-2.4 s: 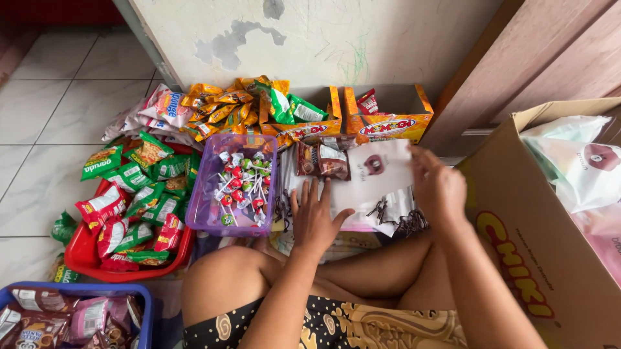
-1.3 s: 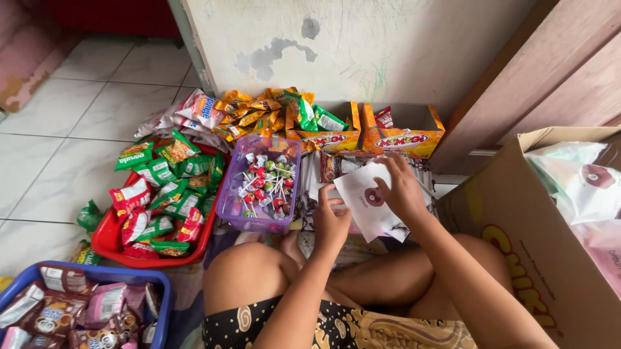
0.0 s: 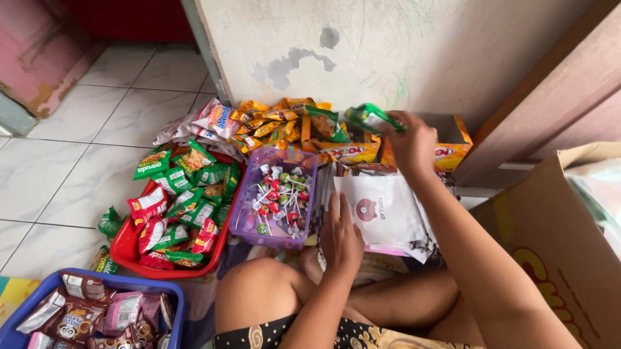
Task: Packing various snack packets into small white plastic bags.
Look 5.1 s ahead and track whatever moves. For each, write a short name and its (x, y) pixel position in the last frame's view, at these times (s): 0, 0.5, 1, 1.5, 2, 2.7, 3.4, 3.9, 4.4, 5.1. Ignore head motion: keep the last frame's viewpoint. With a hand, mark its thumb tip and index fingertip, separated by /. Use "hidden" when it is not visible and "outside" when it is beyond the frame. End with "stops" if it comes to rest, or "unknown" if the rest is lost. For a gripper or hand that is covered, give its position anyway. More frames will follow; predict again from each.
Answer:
white plastic bag with bear print: (376, 209) (377, 212) (374, 216) (374, 216) (372, 217) (377, 215) (398, 216) (425, 208) (418, 217) (397, 222)
green Garuda snack packet: (371, 119) (450, 208) (459, 207) (450, 215) (443, 214) (449, 227) (417, 221) (438, 220) (431, 225) (398, 232)
left hand: (354, 228)/(342, 195) (410, 254)/(418, 235) (417, 261)/(426, 233) (415, 261)/(421, 233) (415, 264)/(419, 236) (418, 265)/(424, 232) (439, 288)/(450, 247) (420, 261)/(414, 218) (423, 266)/(411, 219) (411, 262)/(409, 218)
right hand: (381, 129)/(386, 115) (477, 213)/(473, 208) (467, 208)/(472, 199) (469, 209)/(460, 201) (448, 230)/(467, 195) (453, 235)/(462, 201) (458, 216)/(430, 217) (450, 220)/(456, 208) (442, 222)/(448, 214) (425, 242)/(434, 212)

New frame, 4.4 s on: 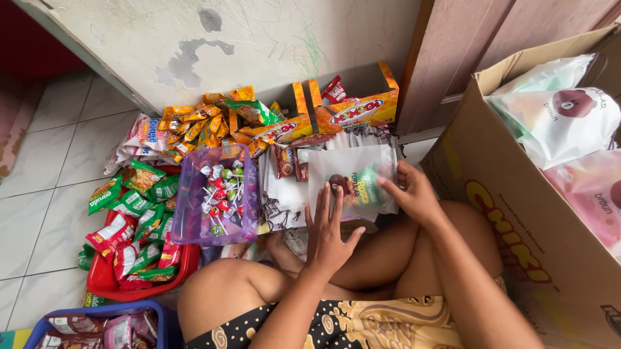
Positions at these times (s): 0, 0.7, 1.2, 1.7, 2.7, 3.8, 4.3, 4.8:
white plastic bag with bear print: (351, 181) (339, 190) (325, 180) (322, 181) (331, 182) stops
green Garuda snack packet: (363, 186) (342, 200) (323, 190) (321, 191) (328, 193) (328, 193) stops
brown chocolate snack packet: hidden hidden (364, 131) (318, 133) (390, 159) (389, 172) (372, 178) (350, 177)
left hand: (364, 229)/(340, 187) (355, 227)/(336, 186) (335, 210)/(324, 179) (335, 212)/(321, 180) (344, 213)/(327, 182) (341, 215)/(326, 181) (344, 215)/(327, 181) (352, 219)/(327, 182)
right hand: (376, 180)/(381, 170) (377, 201)/(381, 169) (352, 132)/(352, 123) (331, 135)/(321, 125) (402, 161)/(407, 148) (398, 181)/(401, 136) (381, 169)/(381, 174) (372, 185)/(376, 175)

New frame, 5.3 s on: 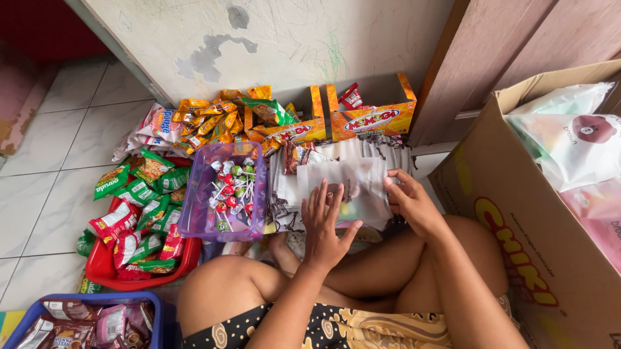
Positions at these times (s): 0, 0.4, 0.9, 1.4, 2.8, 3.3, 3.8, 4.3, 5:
white plastic bag with bear print: (344, 192) (347, 192) (355, 198) (348, 206) (352, 213) (344, 206) (329, 188) (324, 181) (317, 182)
brown chocolate snack packet: (363, 184) (359, 182) (355, 199) (353, 204) (331, 202) (327, 197) (310, 178) (298, 173) (292, 173)
left hand: (362, 223)/(341, 185) (353, 214)/(322, 180) (336, 208)/(318, 188) (333, 204)/(312, 185) (336, 210)/(315, 178) (337, 207)/(300, 169) (334, 196)/(318, 172) (317, 193)/(309, 173) (308, 194)/(309, 174)
right hand: (384, 182)/(383, 177) (368, 194)/(376, 185) (369, 206)/(379, 205) (369, 211)/(376, 213) (364, 212)/(367, 221) (357, 214)/(367, 218) (343, 184)/(335, 178) (307, 118)/(304, 104) (295, 107)/(295, 93)

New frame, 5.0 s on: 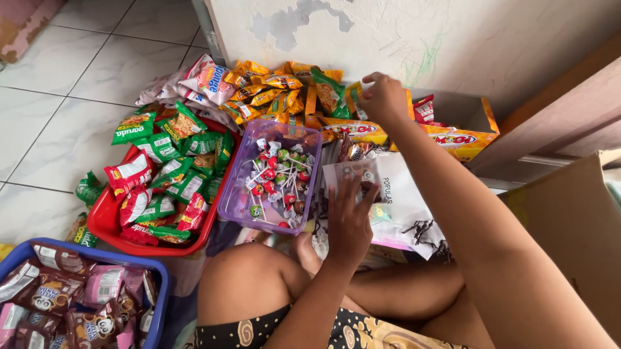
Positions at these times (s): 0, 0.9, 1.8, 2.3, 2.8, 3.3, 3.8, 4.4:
white plastic bag with bear print: (378, 194) (383, 192) (371, 200) (370, 201) (370, 201) (381, 193) (382, 190) (417, 198)
brown chocolate snack packet: (357, 178) (370, 182) (361, 188) hidden hidden hidden (371, 181) (402, 198)
orange snack packet: (355, 98) (433, 185) (393, 203) (398, 200) (403, 198) (408, 196) (405, 192) (429, 208)
green lollipop: hidden hidden hidden (287, 165) (274, 152) (449, 185) hidden hidden
left hand: (368, 205)/(379, 185) (390, 218)/(382, 187) (283, 181)/(275, 162) (239, 184)/(231, 168) (248, 185)/(242, 169) (387, 236)/(380, 176) (382, 227)/(375, 171) (417, 211)/(395, 171)
right hand: (361, 102)/(364, 87) (439, 206)/(439, 192) (390, 183)/(388, 167) (292, 156)/(288, 148) (272, 161)/(277, 146) (444, 193)/(451, 179) (425, 210)/(428, 196) (463, 186)/(458, 185)

